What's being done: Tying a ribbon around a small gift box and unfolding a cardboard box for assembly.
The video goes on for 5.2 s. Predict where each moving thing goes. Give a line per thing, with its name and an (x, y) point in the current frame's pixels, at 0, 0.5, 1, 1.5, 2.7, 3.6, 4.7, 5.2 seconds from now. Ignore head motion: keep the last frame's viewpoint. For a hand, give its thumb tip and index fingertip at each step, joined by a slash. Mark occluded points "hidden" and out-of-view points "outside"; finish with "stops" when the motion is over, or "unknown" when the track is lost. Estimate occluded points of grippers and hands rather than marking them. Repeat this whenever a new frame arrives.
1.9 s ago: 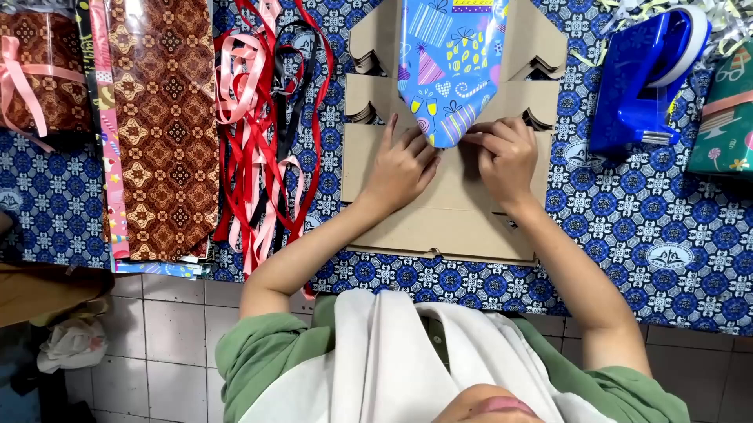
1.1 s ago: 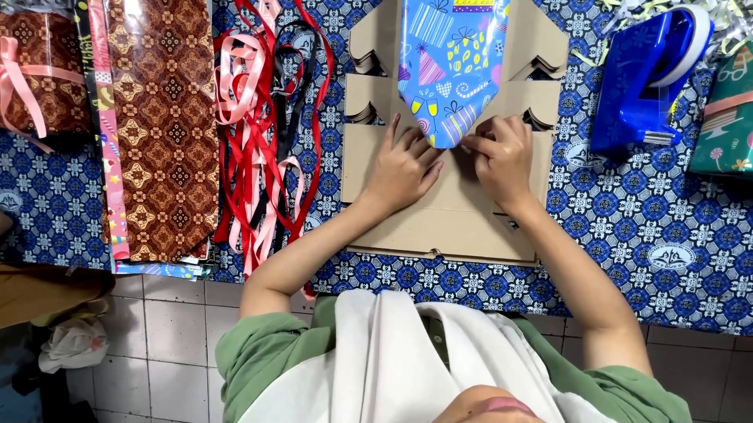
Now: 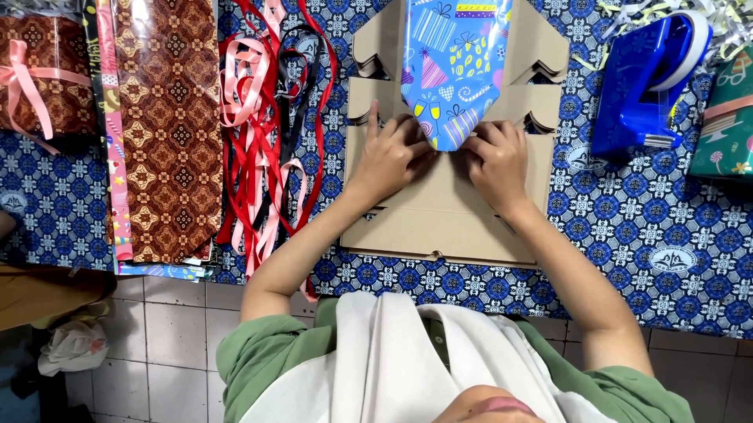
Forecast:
gift box in blue birthday paper: (454, 65) (453, 65) (456, 66) (457, 64) (452, 63) (450, 64) (444, 52) (442, 51)
left hand: (435, 153)/(430, 147) (420, 133)/(413, 113) (434, 108)/(448, 93) (440, 101)/(455, 94) (439, 111)/(455, 101) (442, 115)/(457, 104) (437, 165)/(459, 149) (431, 152)/(420, 143)
right hand: (471, 143)/(465, 149) (471, 144)/(466, 150) (492, 112)/(502, 90) (488, 94)/(477, 90) (450, 136)/(436, 133) (441, 143)/(436, 138) (435, 161)/(449, 140) (435, 141)/(449, 144)

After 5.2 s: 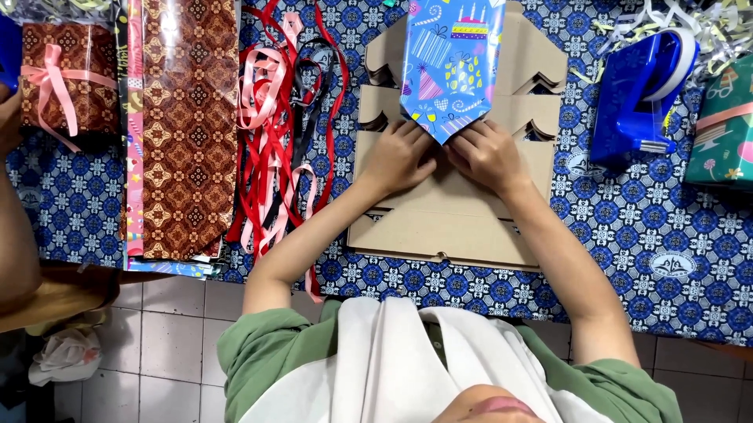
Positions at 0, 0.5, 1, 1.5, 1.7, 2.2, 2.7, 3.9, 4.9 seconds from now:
left hand: (439, 155)/(428, 146) (444, 147)/(435, 146) (437, 145)/(424, 137) (436, 150)/(425, 140) (436, 148)/(426, 141) (429, 149)/(421, 135) (430, 150)/(424, 136) (435, 141)/(428, 134) (433, 140)/(425, 137)
right hand: (442, 145)/(456, 148) (439, 152)/(450, 148) (453, 145)/(460, 138) (450, 146)/(454, 140) (451, 149)/(454, 144) (450, 149)/(451, 144) (451, 147)/(452, 145) (460, 141)/(463, 141) (459, 142)/(463, 141)

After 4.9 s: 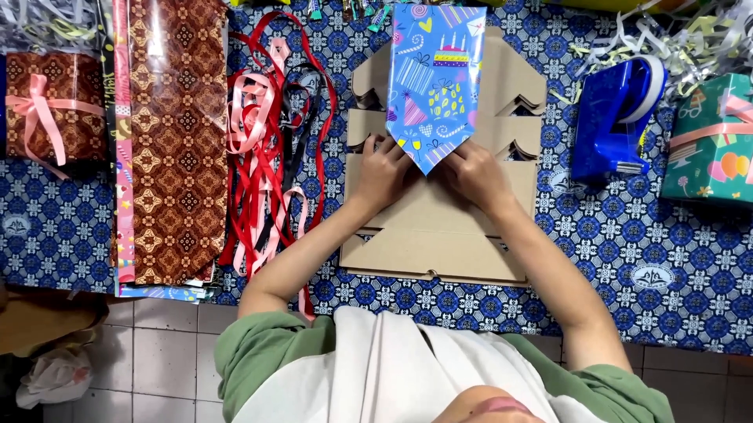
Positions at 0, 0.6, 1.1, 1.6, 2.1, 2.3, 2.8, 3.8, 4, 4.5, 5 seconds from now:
gift box in blue birthday paper: (435, 82) (435, 83) (434, 83) (433, 87) (432, 86) (429, 86) (430, 107) (430, 120) stops
left hand: (418, 163)/(410, 161) (417, 160)/(409, 161) (408, 156)/(407, 157) (407, 153)/(405, 160) (407, 152)/(405, 160) (406, 154)/(404, 161) (414, 175)/(409, 175) (426, 170)/(395, 118) stops
right hand: (444, 163)/(447, 162) (438, 164)/(443, 162) (445, 159)/(447, 160) (448, 154)/(451, 159) (446, 153)/(450, 161) (438, 158)/(447, 157) (430, 179)/(462, 133) (436, 174)/(461, 145) stops

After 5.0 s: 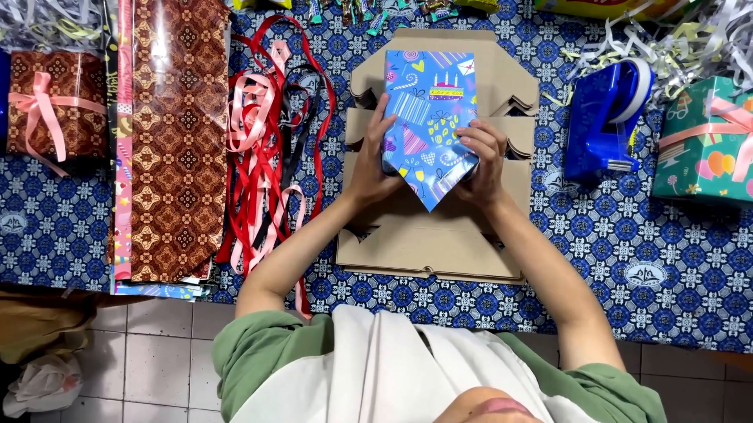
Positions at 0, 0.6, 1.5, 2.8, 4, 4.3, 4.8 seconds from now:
piece of clear tape: hidden hidden hidden hidden (627, 143) (630, 144) (620, 177)
left hand: (423, 168)/(397, 118) (414, 161)/(397, 116) (408, 161)/(399, 163) (415, 169)/(428, 177) (424, 171)/(423, 174) stops
right hand: (439, 168)/(461, 140) (431, 166)/(413, 177) (431, 177)/(422, 170) (432, 183)/(422, 193) (634, 153)/(624, 148) (635, 151)/(630, 152) (627, 178)/(620, 179)

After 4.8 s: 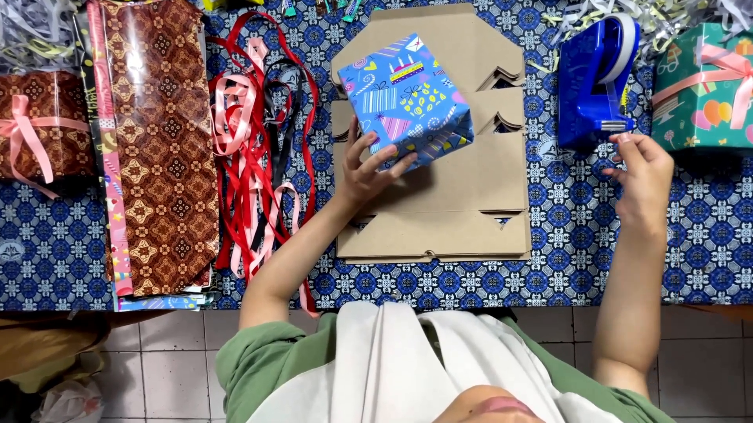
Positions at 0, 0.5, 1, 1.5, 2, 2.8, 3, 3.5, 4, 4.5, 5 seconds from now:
gift box in blue birthday paper: (406, 102) (404, 102) (403, 103) (400, 101) (400, 100) (400, 102) (399, 102) (405, 105) (408, 107) (427, 98) (414, 72)
piece of clear tape: (614, 137) (562, 153) (431, 198) (432, 164) (434, 162) (434, 158) (432, 160) hidden hidden hidden hidden
left hand: (412, 152)/(411, 156) (412, 154)/(410, 156) (407, 149)/(421, 157) (408, 150)/(422, 160) (408, 150)/(422, 160) (404, 150)/(419, 160) (403, 148)/(418, 158) (406, 149)/(422, 166) (410, 154)/(420, 168) (411, 196)/(384, 107) (365, 117)/(338, 99)
right hand: (621, 138)/(614, 140) (561, 152)/(564, 153) (431, 197)/(445, 145) (418, 169)/(444, 162) (422, 166)/(447, 161) (423, 162)/(446, 167) (419, 165)/(435, 174) (423, 163)/(457, 170) (416, 159)/(478, 148) (478, 152)/(494, 131) (438, 152)/(452, 140)

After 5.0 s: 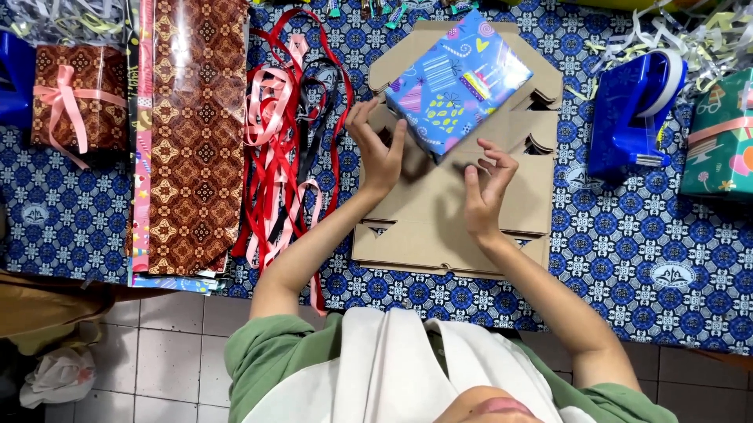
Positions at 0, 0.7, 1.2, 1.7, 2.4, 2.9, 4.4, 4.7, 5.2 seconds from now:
gift box in blue birthday paper: (458, 85) (469, 73) (479, 64) (481, 51) (478, 57) stops
black ribbon: (316, 123) (316, 123) (316, 123) (316, 123) (311, 115) (291, 128) (504, 208) (506, 169) (445, 182)
left hand: (401, 124)/(377, 103) (405, 123)/(412, 114) (432, 137)/(418, 96) (425, 132)/(413, 90) (311, 94)/(281, 79) (269, 43)/(259, 49) (374, 193)/(370, 201) (331, 139)/(325, 130) (332, 179)/(325, 170)
right hand: (471, 166)/(487, 156) (528, 92)/(547, 67) (517, 111)/(537, 80) (507, 105)/(530, 82) (517, 105)/(553, 85) (529, 109)/(548, 91) (658, 206)/(636, 224) (711, 189)/(690, 203) (572, 195)/(571, 203)

